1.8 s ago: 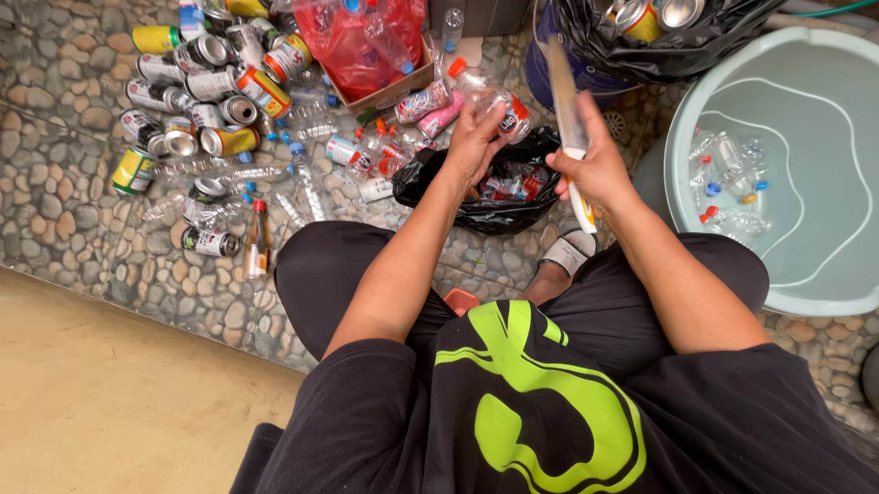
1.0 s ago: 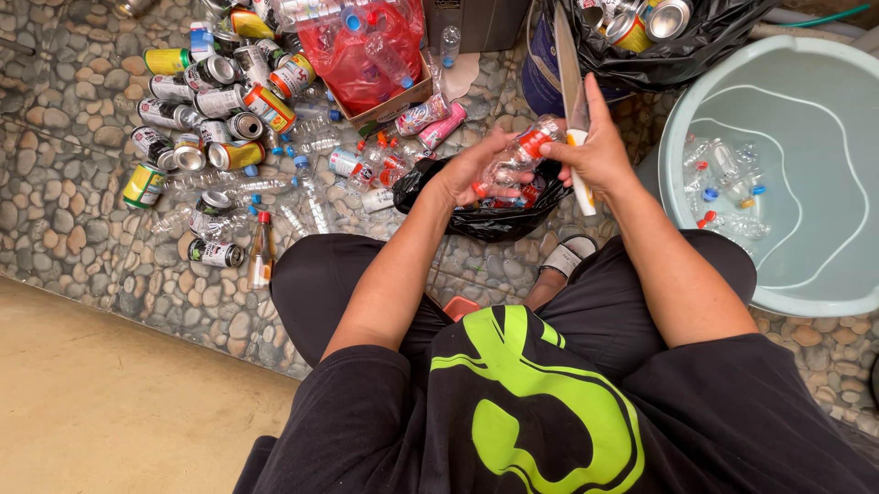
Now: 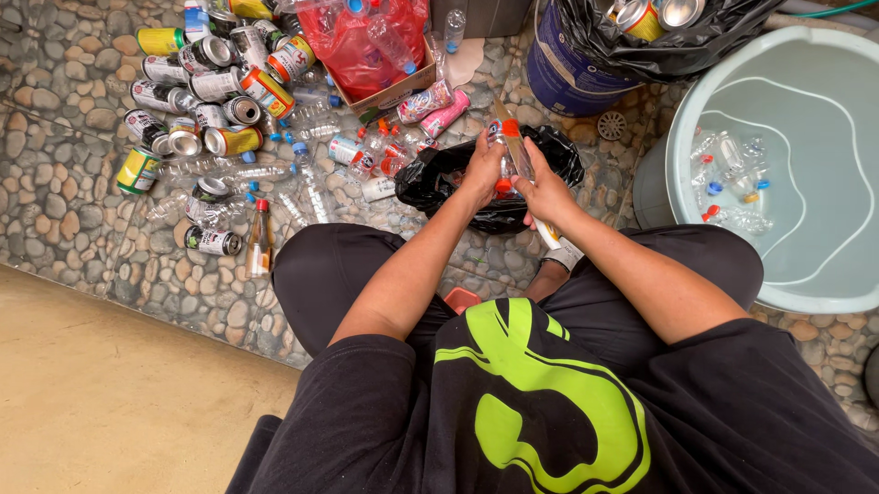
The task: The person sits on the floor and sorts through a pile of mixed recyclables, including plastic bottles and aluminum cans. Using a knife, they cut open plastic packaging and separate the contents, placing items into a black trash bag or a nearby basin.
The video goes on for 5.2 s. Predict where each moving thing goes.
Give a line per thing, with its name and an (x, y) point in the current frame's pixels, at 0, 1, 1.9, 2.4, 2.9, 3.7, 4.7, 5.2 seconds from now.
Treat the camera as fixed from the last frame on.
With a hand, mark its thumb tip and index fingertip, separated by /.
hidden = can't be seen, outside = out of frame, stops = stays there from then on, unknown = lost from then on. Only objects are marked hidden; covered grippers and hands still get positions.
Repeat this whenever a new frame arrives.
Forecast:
knife with white and yellow handle: (526, 178) (550, 129) (537, 182) (573, 196) (549, 190) (541, 135) (521, 118) (525, 96)
small clear bottle with red cap: (504, 154) (508, 180) (521, 151) (558, 173) (646, 140) hidden hidden hidden
tall bottle with orange cap: (423, 103) (423, 103) (423, 103) (423, 103) (423, 103) (412, 121) (443, 73) (470, 54)
pink and white patterned label: (424, 102) (424, 102) (424, 102) (424, 102) (424, 102) (412, 121) (443, 71) (464, 43)
left hand: (502, 146)/(496, 126) (495, 202)/(499, 160) (514, 150)/(525, 157) (559, 156)/(561, 166) (541, 172)/(540, 172) (443, 108)/(441, 96) (457, 92)/(451, 44) (444, 10)/outside
right hand: (513, 181)/(530, 137) (551, 167)/(566, 104) (537, 161)/(529, 153) (549, 199)/(553, 188) (620, 162)/(623, 150) (526, 165)/(545, 130) (513, 141)/(516, 115) (499, 129)/(532, 75)

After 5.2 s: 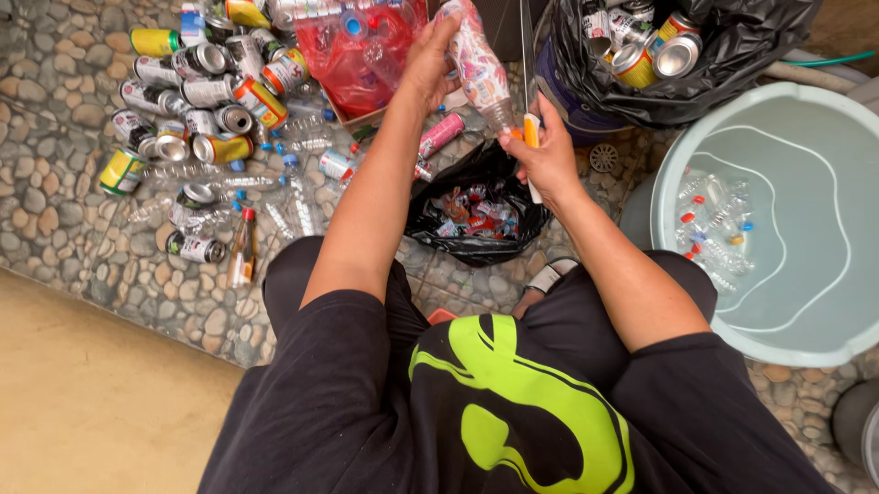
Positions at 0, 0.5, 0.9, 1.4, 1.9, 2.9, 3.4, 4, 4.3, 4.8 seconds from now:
knife with white and yellow handle: (530, 110) (479, 194) (483, 197) (475, 184) (480, 178) (541, 134) (543, 125) (560, 113) (537, 118) (619, 96)
tall bottle with orange cap: (479, 69) (382, 103) (391, 98) (399, 92) (405, 82) (504, 134) (512, 142) (524, 146) (513, 153) (553, 167)
pink and white patterned label: (474, 58) (376, 90) (385, 85) (394, 78) (400, 68) (504, 120) (511, 127) (526, 127) (514, 140) (564, 145)
left hand: (458, 24)/(454, 13) (357, 98)/(403, 99) (358, 99)/(410, 103) (375, 94)/(423, 101) (384, 94)/(430, 96) (485, 140)/(499, 150) (527, 159)/(509, 155) (518, 167)/(518, 163) (522, 172)/(504, 169) (530, 180)/(549, 192)
right hand: (502, 139)/(538, 91) (500, 224)/(482, 192) (493, 228)/(481, 195) (490, 222)/(478, 187) (489, 215)/(479, 181) (511, 175)/(566, 113) (530, 160)/(566, 106) (548, 150)/(579, 92) (536, 157)/(562, 98) (606, 129)/(643, 84)

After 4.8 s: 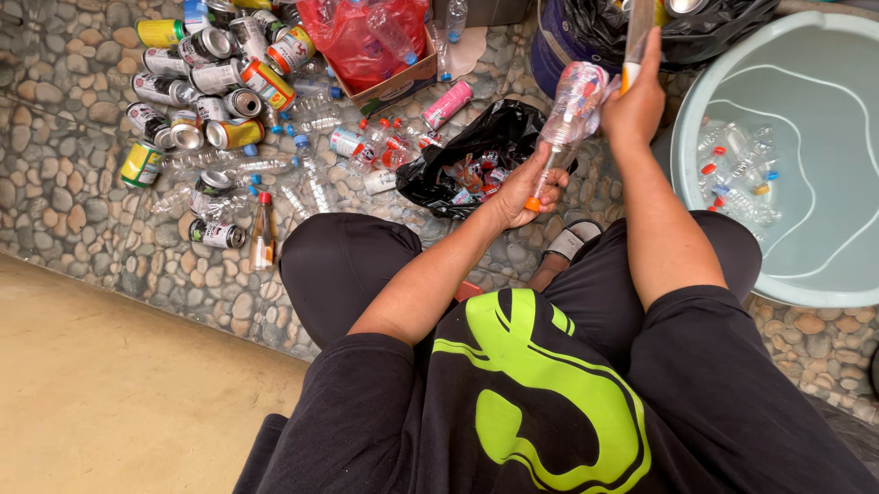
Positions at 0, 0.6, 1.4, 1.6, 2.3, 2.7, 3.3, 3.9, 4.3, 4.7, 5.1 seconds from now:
knife with white and yellow handle: (636, 44) (670, 55) (585, 77) (589, 66) (655, 91) (539, 123) (610, 110) outside (584, 106) (499, 136) (496, 143)
tall bottle with orange cap: (566, 129) (538, 148) (529, 137) (536, 133) (497, 153) (456, 104) (542, 125) (841, 170) (734, 193) hidden hidden
pink and white patterned label: (577, 103) (577, 126) (572, 63) (577, 58) (620, 94) (510, 146) (507, 185) stops
left hand: (541, 144)/(562, 157) (523, 164)/(526, 152) (545, 163)/(502, 101) (552, 162)/(510, 115) (472, 194)/(482, 135) (456, 144)/(437, 82) (504, 161)/(519, 107) (554, 157)/(564, 106) (430, 122)/(426, 123) (364, 148)/(362, 147) (405, 151)/(387, 186)
right hand: (621, 82)/(664, 28) (641, 91)/(704, 41) (552, 94)/(594, 48) (562, 86)/(604, 44) (612, 107)/(641, 79) (517, 162)/(527, 130) (573, 120)/(585, 108) (851, 165)/outside (575, 139)/(590, 107) (507, 161)/(510, 130) (503, 166)/(509, 136)

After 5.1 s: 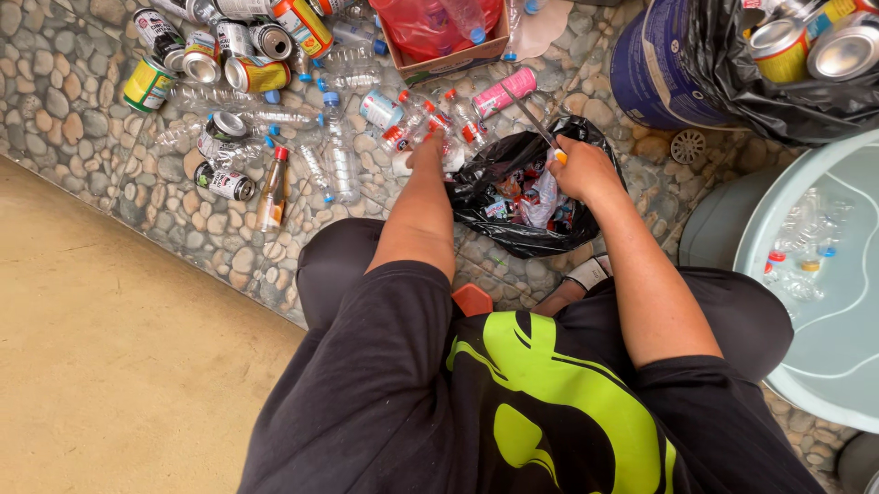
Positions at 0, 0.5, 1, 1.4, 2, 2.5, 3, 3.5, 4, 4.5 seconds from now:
knife with white and yellow handle: (547, 139) (550, 140) (563, 101) (592, 95) (556, 134) (561, 134) (607, 122) (626, 118) (593, 148) (683, 138)
small clear bottle with red cap: (434, 129) (428, 133) (527, 114) (548, 86) (497, 65) (511, 69) (565, 130) (581, 138) (532, 109) (633, 149)
left hand: (443, 127)/(417, 159) (445, 139)/(427, 148) (506, 113)/(505, 69) (544, 51)/(551, 59) (474, 30)/(488, 47) (478, 36)/(513, 47) (553, 92)/(568, 124) (585, 160)/(577, 126) (530, 131)/(511, 91) (602, 171)/(627, 126)
right hand: (549, 164)/(561, 134) (549, 161)/(558, 134) (539, 140)/(554, 101) (576, 117)/(574, 96) (556, 169)/(555, 128) (560, 166)/(560, 123) (599, 141)/(622, 101) (595, 149)/(652, 93) (566, 171)/(606, 126) (645, 152)/(700, 115)

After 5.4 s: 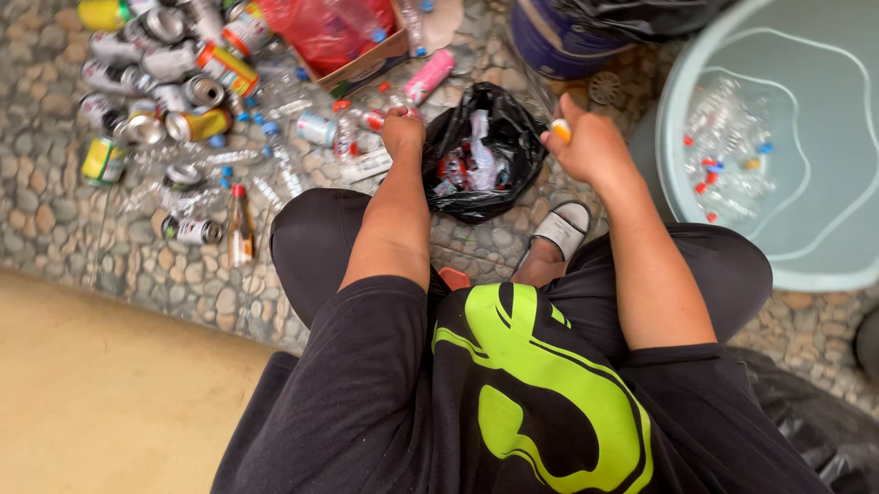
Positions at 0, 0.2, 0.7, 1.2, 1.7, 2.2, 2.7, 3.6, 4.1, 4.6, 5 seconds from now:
knife with white and yellow handle: (554, 117) (486, 116) (456, 125) (470, 91) (451, 98) (462, 94) (472, 83) (536, 68) (569, 63) (536, 92) (638, 96)
small clear bottle with red cap: (345, 132) (345, 132) (343, 122) (347, 112) (373, 40) (386, 23) (405, 10) (508, 84) (466, 105) (474, 89) (596, 94)
left hand: (409, 117)/(403, 112) (359, 131)/(352, 130) (369, 147)/(337, 139) (370, 113)/(334, 106) (349, 8)/(372, 5) (373, 23)/(365, 16) (383, 13)/(384, 9) (504, 80)/(497, 65) (482, 123)/(455, 93) (467, 71)/(461, 81) (570, 82)/(571, 89)
right hand: (543, 136)/(567, 91) (489, 142)/(502, 100) (462, 149)/(471, 110) (470, 118)/(482, 79) (470, 130)/(454, 94) (475, 134)/(466, 95) (485, 124)/(475, 84) (513, 98)/(555, 39) (548, 93)/(585, 41) (518, 119)/(551, 67) (610, 130)/(660, 79)

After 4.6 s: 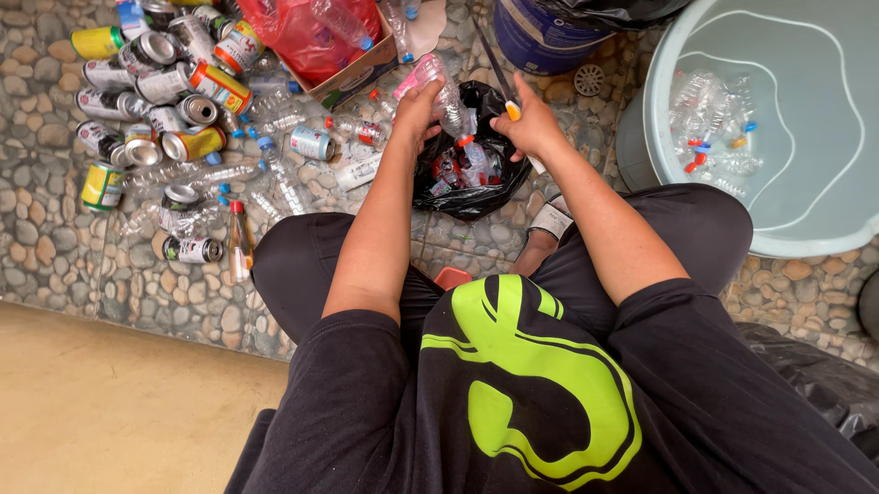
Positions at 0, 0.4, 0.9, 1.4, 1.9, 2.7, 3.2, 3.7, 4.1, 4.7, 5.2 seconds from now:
knife with white and yellow handle: (508, 96) (607, 92) (733, 83) (468, 122) (451, 116) (456, 101) (414, 103) (436, 91) (456, 88) (500, 88) (507, 85)
small clear bottle with red cap: (446, 99) (559, 95) (703, 99) hidden hidden hidden hidden hidden hidden hidden hidden
small clear bottle with red cap: (358, 130) (358, 130) (358, 130) (358, 130) (351, 133) (350, 122) (359, 57) (380, 24) (416, 41) (476, 106) (470, 128)
small black trash bag: (467, 154) (467, 154) (467, 154) (452, 145) (433, 138) stops
left hand: (440, 81)/(436, 91) (540, 84)/(543, 89) (446, 164)/(417, 117) (401, 105)/(385, 94) (344, 134)/(348, 121) (349, 132)/(336, 118) (339, 39)/(368, 51) (378, 39)/(366, 27) (419, 57)/(396, 42) (473, 127)/(461, 98) (459, 138)/(468, 108)
right hand: (493, 125)/(521, 70) (584, 128)/(627, 74) (691, 114)/(790, 65) (481, 154)/(484, 105) (461, 146)/(466, 97) (463, 133)/(468, 87) (433, 134)/(419, 98) (449, 129)/(439, 89) (463, 121)/(459, 83) (495, 105)/(503, 78) (497, 113)/(519, 55)

